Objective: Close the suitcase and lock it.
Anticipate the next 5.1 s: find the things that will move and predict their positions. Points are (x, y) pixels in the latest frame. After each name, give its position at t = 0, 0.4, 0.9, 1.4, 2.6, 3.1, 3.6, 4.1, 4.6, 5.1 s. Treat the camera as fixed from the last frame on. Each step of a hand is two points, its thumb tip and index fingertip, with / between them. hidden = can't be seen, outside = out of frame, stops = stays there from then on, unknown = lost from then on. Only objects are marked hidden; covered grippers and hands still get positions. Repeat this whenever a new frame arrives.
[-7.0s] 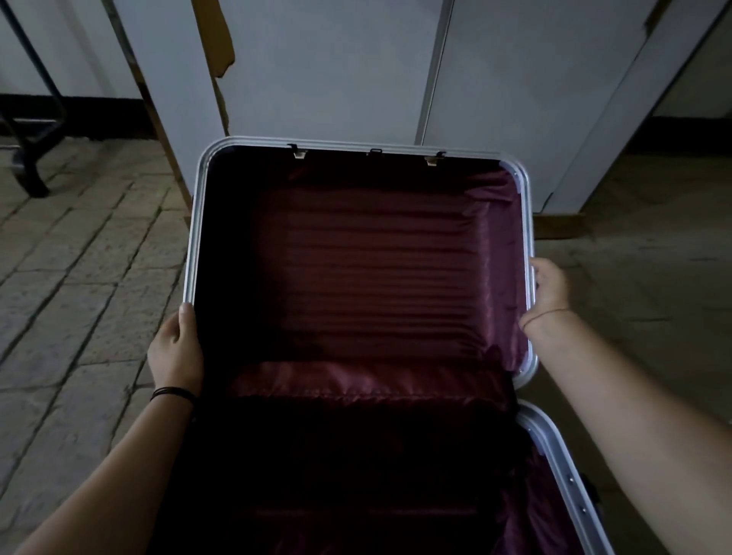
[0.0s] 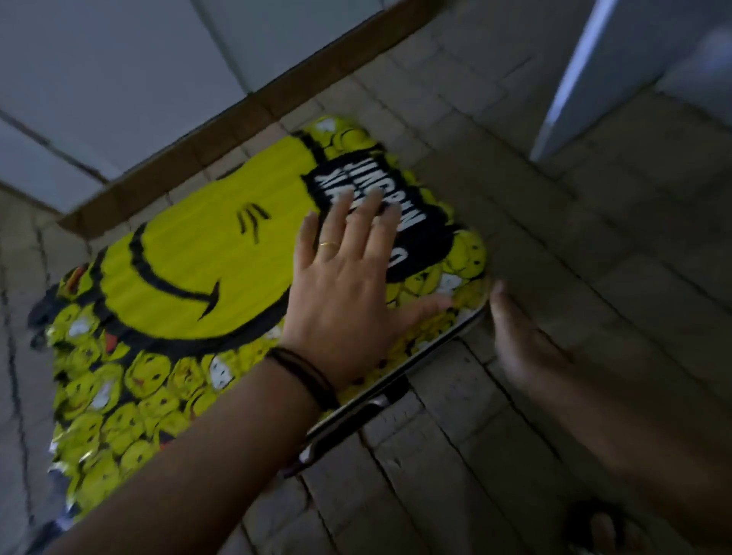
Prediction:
yellow smiley-face suitcase: (252, 315) (261, 304) (237, 320) (5, 213) hidden hidden hidden hidden hidden hidden
left hand: (456, 291)/(391, 206) (485, 297)/(423, 190) (449, 305)/(380, 196) outside unknown
right hand: (497, 280)/(478, 291) (489, 281)/(445, 293) (457, 286)/(426, 294) (340, 193)/(321, 215) unknown

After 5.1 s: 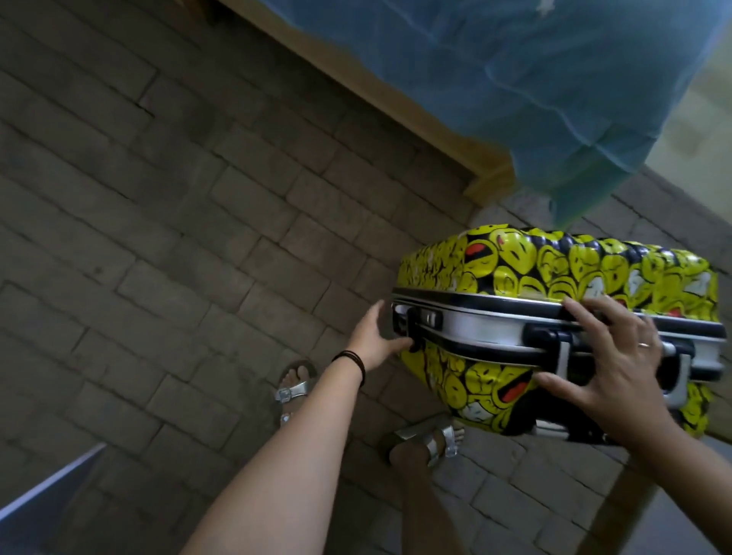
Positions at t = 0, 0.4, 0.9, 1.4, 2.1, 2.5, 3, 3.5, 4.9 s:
yellow smiley-face suitcase: (555, 330) (529, 326) (539, 326) (544, 326) (541, 327) (543, 326) (548, 325) (546, 326) (621, 494)
left hand: (414, 338)/(384, 299) (450, 334)/(427, 299) (450, 318)/(435, 294) (448, 324)/(435, 309) (448, 325)/(439, 314) (436, 317)/(430, 311) (443, 313)/(444, 305) (449, 311)/(440, 292) (584, 411)/(550, 375)
right hand: (536, 362)/(563, 301) (554, 337)/(576, 301) (558, 336)/(579, 303) (560, 338)/(579, 303) (561, 340)/(581, 302) (563, 338)/(581, 302) (573, 333)/(594, 301) (575, 333)/(595, 302) (600, 511)/(629, 491)

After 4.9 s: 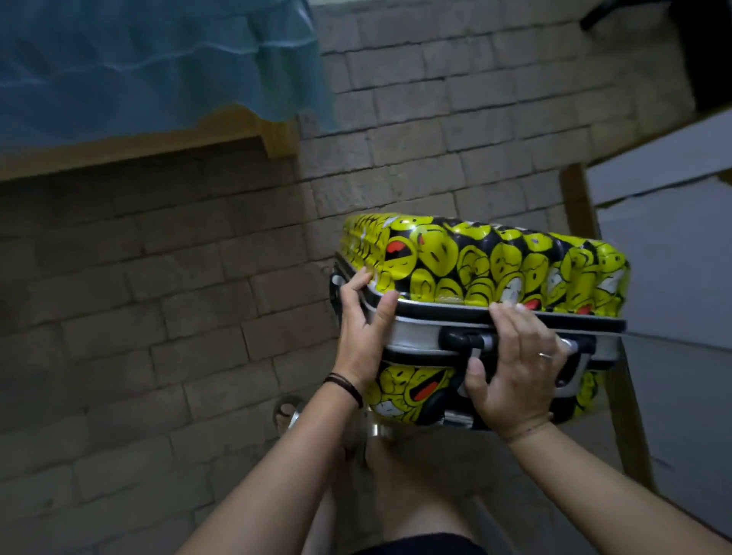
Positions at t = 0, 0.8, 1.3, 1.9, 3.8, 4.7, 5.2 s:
yellow smiley-face suitcase: (480, 317) (466, 365) (457, 279) (447, 264) (455, 269) (457, 278) (456, 270)
left hand: (396, 289)/(377, 273) (407, 374)/(382, 332) (454, 388)/(430, 358) (366, 276)/(358, 259) (373, 205)/(375, 189) (383, 227)/(388, 198) (384, 226)/(388, 202)
right hand: (476, 344)/(496, 302) (490, 420)/(501, 458) (462, 371)/(447, 370) (420, 336)/(429, 355) (428, 347)/(469, 371) stops

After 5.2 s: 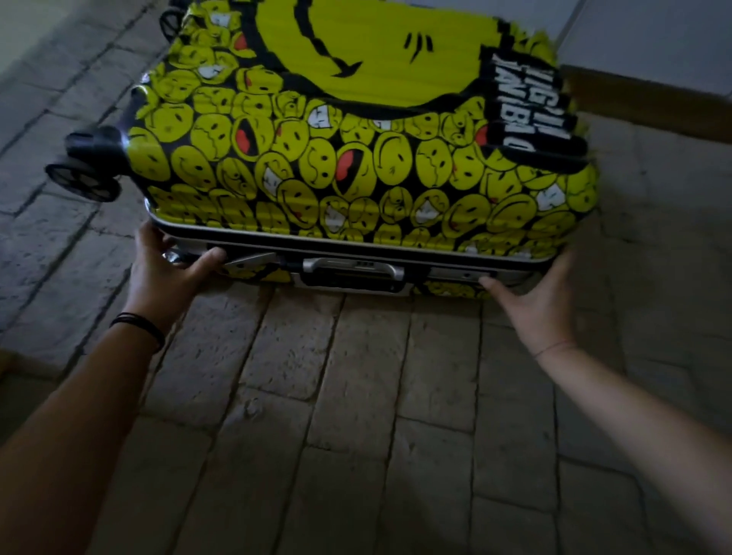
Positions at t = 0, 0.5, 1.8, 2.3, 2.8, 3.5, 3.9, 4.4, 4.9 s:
yellow smiley-face suitcase: (360, 155) (350, 152) (343, 150) (342, 147) (354, 141) stops
right hand: (479, 273)/(552, 232) (481, 272)/(556, 231) (479, 274)/(548, 240) (485, 272)/(554, 232) (511, 243)/(588, 212) (470, 272)/(481, 262) (481, 272)/(496, 273) (485, 270)/(494, 272) (478, 279)/(495, 271)

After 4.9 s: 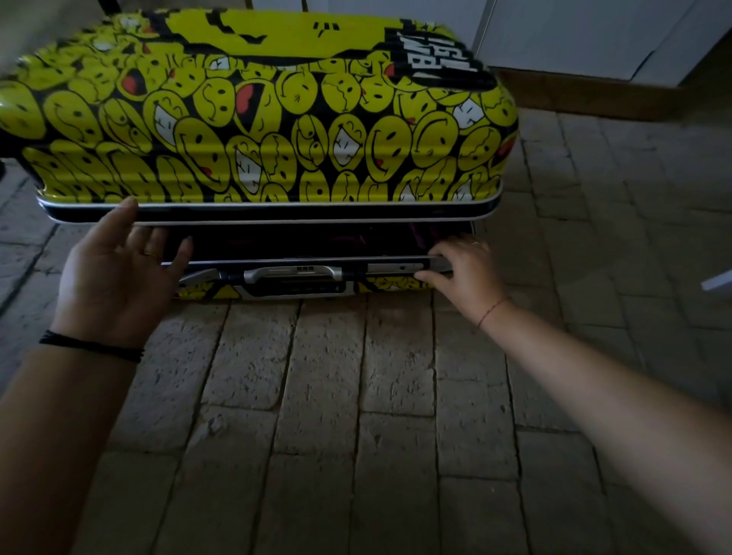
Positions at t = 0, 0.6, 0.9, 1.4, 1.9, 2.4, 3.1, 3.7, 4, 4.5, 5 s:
yellow smiley-face suitcase: (269, 157) (271, 158) (277, 153) (286, 151) (282, 152) (274, 153) (269, 151) (277, 159) stops
left hand: (137, 200)/(152, 200) (137, 197)/(152, 190) (121, 189)/(148, 186) (110, 187)/(149, 185) (111, 188)/(144, 183) (110, 188)/(144, 183) (122, 200)/(145, 193) (165, 241)/(162, 244) (363, 314)/(364, 276) (417, 259)/(407, 238) (412, 261)/(402, 239)
right hand: (417, 270)/(433, 260) (401, 259)/(429, 251) (410, 264)/(435, 262) (417, 263)/(433, 259) (418, 263)/(436, 262) (415, 263)/(434, 262) (424, 262)/(435, 253) (416, 265)/(436, 273) (413, 260)/(425, 249) (442, 255)/(427, 245) (447, 261)/(424, 251)

